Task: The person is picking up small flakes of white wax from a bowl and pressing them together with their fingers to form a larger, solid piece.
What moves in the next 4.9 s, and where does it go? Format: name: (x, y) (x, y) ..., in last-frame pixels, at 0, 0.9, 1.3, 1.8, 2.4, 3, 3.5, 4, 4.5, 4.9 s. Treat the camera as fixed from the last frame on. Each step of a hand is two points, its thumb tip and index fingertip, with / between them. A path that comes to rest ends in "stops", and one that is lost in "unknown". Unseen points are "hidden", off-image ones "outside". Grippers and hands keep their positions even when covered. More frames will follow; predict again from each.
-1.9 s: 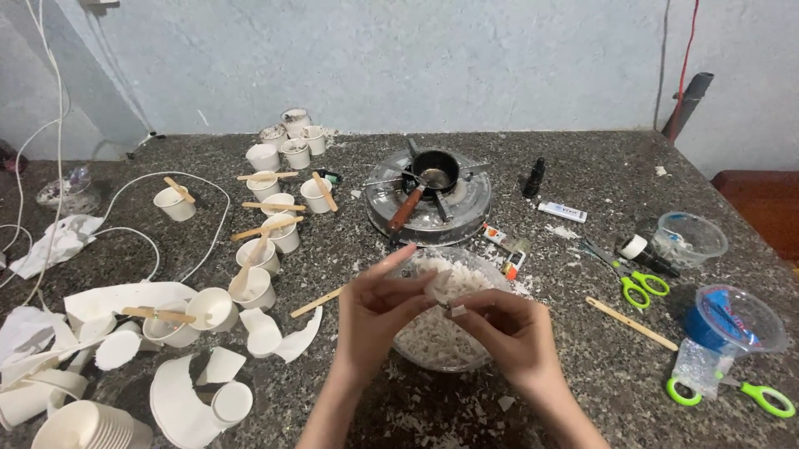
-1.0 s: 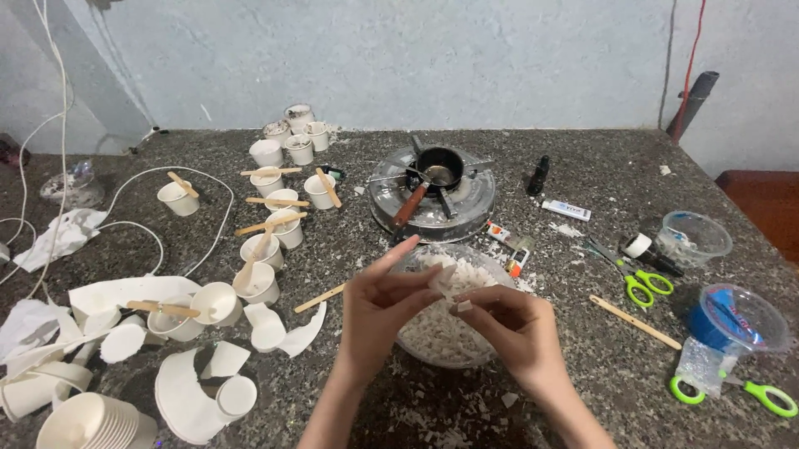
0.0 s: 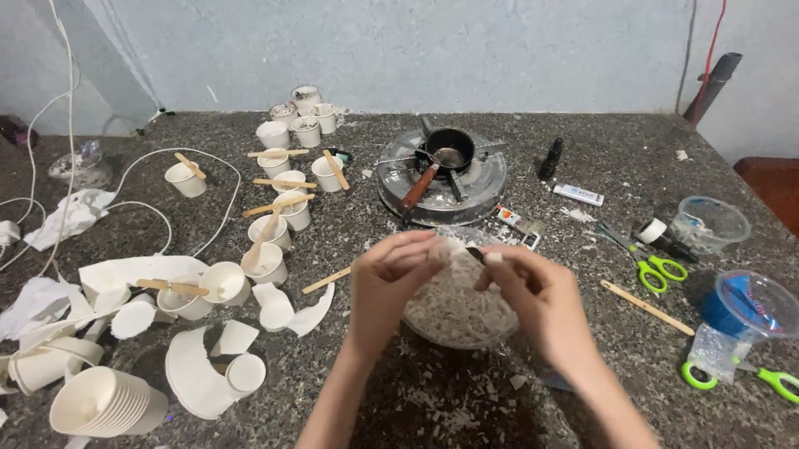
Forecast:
small metal blade: (474, 253) (473, 252) (457, 266) (460, 270) (461, 282) (463, 280) (459, 278) hidden hidden hidden
left hand: (452, 267)/(438, 233) (431, 247)/(441, 229) (433, 248)/(438, 224) (434, 253)/(438, 228) (457, 273)/(449, 244) (463, 273)/(453, 248) (461, 271)/(454, 248) (459, 272)/(451, 251) stops
right hand: (490, 271)/(474, 262) (483, 265)/(472, 253) (469, 282)/(463, 268) (469, 279)/(460, 268) (469, 296)/(463, 259) (469, 286)/(468, 253) (466, 290)/(463, 250) (466, 287)/(466, 252) (462, 284)/(459, 250) (468, 279)/(461, 250)

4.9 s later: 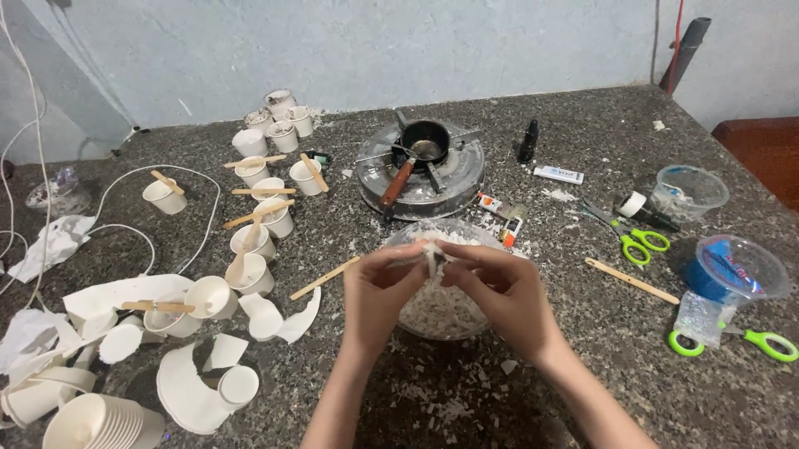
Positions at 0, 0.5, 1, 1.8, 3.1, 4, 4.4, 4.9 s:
small metal blade: hidden hidden (433, 270) (441, 263) (443, 255) (442, 255) (435, 269) (445, 256)
right hand: (446, 272)/(437, 243) (439, 277)/(437, 245) (432, 285)/(434, 246) (435, 272)/(432, 245) (448, 268)/(440, 253) (446, 269)/(440, 254) (437, 285)/(435, 252) (451, 264)/(446, 253)

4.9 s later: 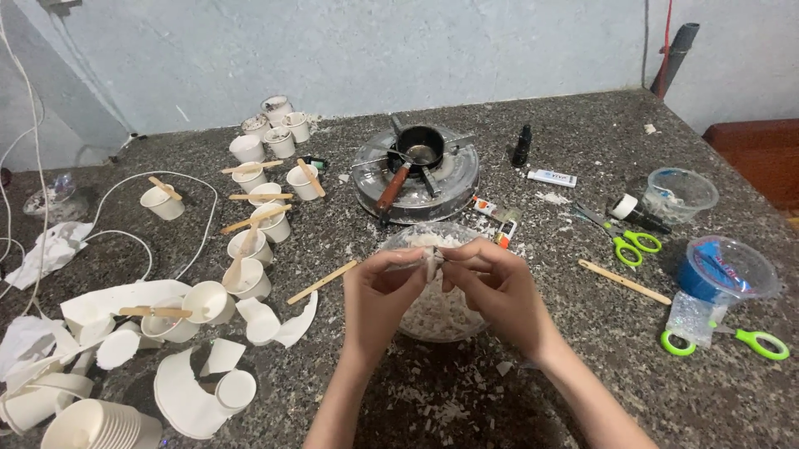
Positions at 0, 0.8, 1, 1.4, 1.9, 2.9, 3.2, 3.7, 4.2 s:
white wax piece: (431, 262) (429, 260) (425, 256) (426, 256) (431, 263) (426, 255) (428, 258) (415, 251) (405, 237)
small metal blade: (439, 258) (439, 257) (436, 263) (430, 273) (439, 259) (430, 273) (431, 266) (432, 259) (450, 243)
left hand: (429, 267)/(427, 253) (431, 264)/(429, 250) (425, 266)/(423, 250) (429, 259)/(429, 246) (433, 266)/(432, 253) (426, 262)/(423, 249) (427, 263)/(426, 250) (421, 254)/(415, 232) (390, 241)/(406, 217)
right hand: (446, 265)/(441, 255) (445, 270)/(439, 257) (438, 278)/(433, 257) (437, 286)/(433, 257) (443, 273)/(442, 261) (435, 290)/(433, 261) (440, 279)/(437, 262) (438, 278)/(430, 262) (459, 250)/(452, 249)

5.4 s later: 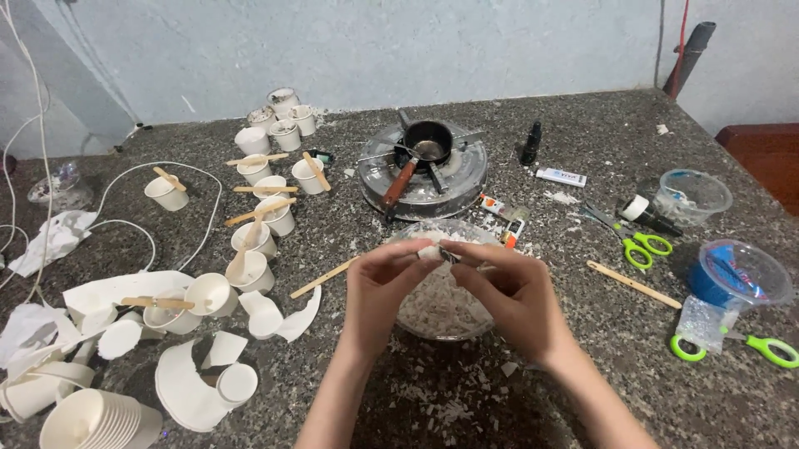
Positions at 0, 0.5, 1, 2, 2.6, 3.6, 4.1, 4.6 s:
left hand: (447, 260)/(438, 239) (443, 260)/(435, 241) (440, 258)/(431, 239) (436, 260)/(431, 241) (441, 267)/(433, 247) (419, 250)/(418, 234) (431, 259)/(427, 226) (435, 262)/(428, 242)
right hand: (451, 272)/(444, 244) (449, 272)/(444, 246) (450, 280)/(447, 248) (449, 286)/(448, 258) (451, 268)/(443, 252) (467, 266)/(457, 252) (463, 268)/(455, 250) (460, 279)/(456, 271)

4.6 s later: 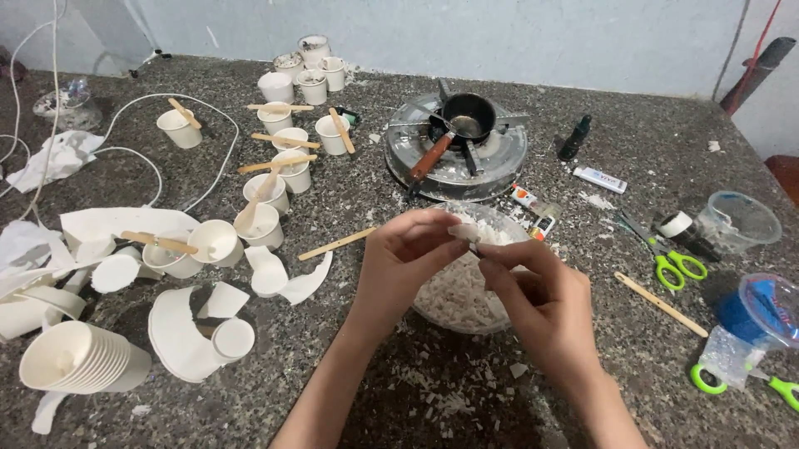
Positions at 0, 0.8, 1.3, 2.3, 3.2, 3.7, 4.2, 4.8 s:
white wax piece: (463, 233) (468, 236) (466, 242) (467, 240) (463, 240) (464, 242) (466, 249) (462, 242)
small metal blade: (476, 249) (477, 252) (493, 242) (479, 256) (475, 256) (475, 255) (507, 240) (477, 263)
left hand: (466, 247)/(462, 224) (464, 251)/(466, 226) (473, 255)/(464, 226) (464, 253)/(463, 230) (460, 253)/(460, 233) (464, 256)/(464, 235) (476, 270)/(469, 239) (460, 254)/(462, 233)
right hand: (488, 269)/(485, 261) (491, 272)/(494, 271) (501, 258)/(499, 248) (491, 272)/(484, 266) (488, 274)/(485, 270) (488, 270)/(485, 270) (517, 251)/(509, 242) (487, 276)/(480, 274)

